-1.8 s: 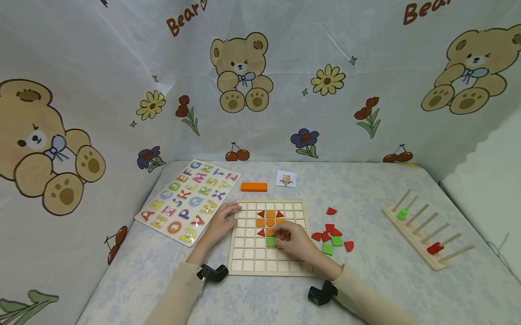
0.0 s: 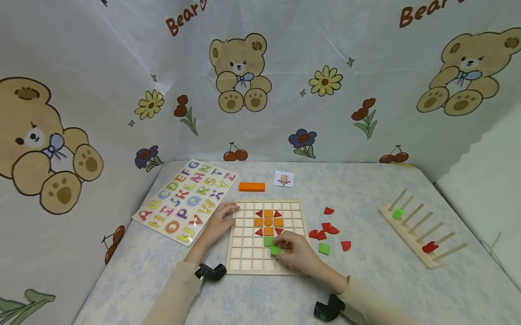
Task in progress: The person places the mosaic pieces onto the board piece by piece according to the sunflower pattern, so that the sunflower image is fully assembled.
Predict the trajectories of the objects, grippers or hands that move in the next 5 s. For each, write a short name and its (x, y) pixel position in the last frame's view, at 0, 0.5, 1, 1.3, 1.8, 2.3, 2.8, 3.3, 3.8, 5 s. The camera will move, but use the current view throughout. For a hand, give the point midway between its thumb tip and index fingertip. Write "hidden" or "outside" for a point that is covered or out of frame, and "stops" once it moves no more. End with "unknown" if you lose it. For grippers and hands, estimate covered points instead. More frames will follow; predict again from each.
green square tile: (324, 249) (324, 249) (325, 247) (324, 248) (285, 261) (271, 263) stops
red quarter-circle tile: (328, 210) (328, 210) (328, 210) (328, 210) (328, 210) (328, 210) (328, 210) (329, 210) (323, 211) (281, 242)
right hand: (278, 251) (270, 255) (318, 246) (325, 250) (286, 262) (271, 267) (284, 245) (328, 210) (326, 208) (282, 241)

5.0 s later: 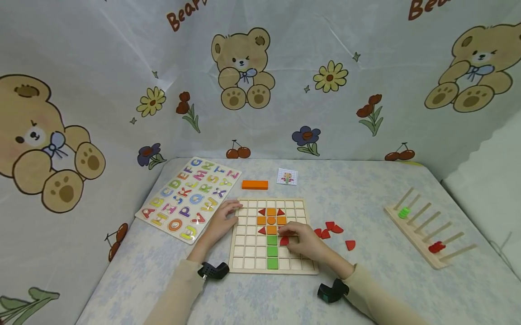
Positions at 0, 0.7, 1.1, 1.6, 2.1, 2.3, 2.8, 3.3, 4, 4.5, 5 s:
red quarter-circle tile: (337, 229) (337, 229) (337, 229) (338, 229) (337, 228) (338, 228) (338, 229) (336, 226) (292, 241) stops
right hand: (285, 240) (283, 240) (305, 227) (339, 227) (336, 228) (338, 227) (339, 227) (336, 225) (290, 240) (293, 239) (318, 221)

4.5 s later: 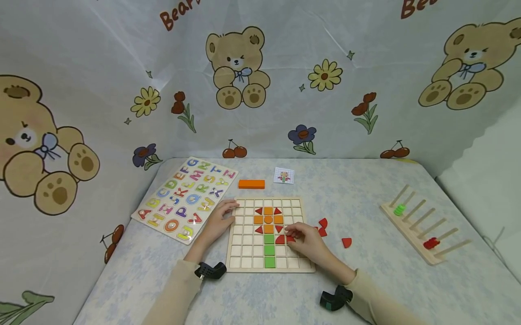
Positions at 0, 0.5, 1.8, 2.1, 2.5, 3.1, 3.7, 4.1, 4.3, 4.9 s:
red quarter-circle tile: (323, 223) (323, 223) (318, 222) (307, 226) (281, 251) stops
red quarter-circle tile: (316, 228) (316, 228) (316, 228) (316, 228) (316, 228) (316, 228) (316, 228) (314, 231) (312, 226) (250, 238)
right hand: (290, 237) (314, 219) (320, 220) (307, 226) (282, 252) (282, 250) (315, 230) (317, 229) (315, 225) (252, 238)

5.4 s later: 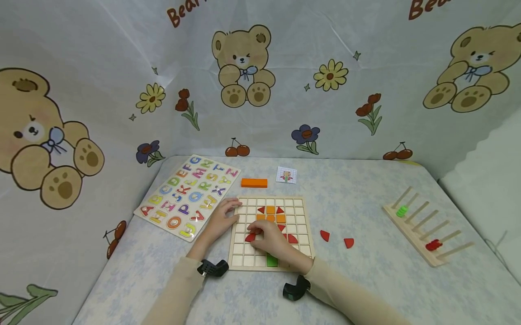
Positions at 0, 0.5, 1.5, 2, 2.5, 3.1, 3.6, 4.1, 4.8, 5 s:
red quarter-circle tile: (325, 236) (325, 236) (325, 235) (325, 234) (307, 228) (261, 247) stops
right hand: (251, 237) (250, 235) (303, 227) (329, 234) (310, 229) (262, 250) (258, 248) (293, 238) (351, 240) (346, 240)

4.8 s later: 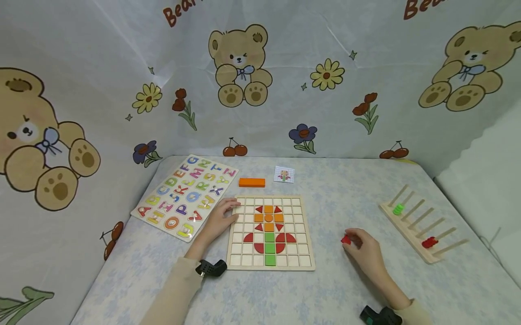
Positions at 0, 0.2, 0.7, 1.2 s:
red quarter-circle tile: (346, 240) (344, 239) (284, 231) (258, 236)
right hand: (348, 238) (344, 238) (284, 232) (258, 236)

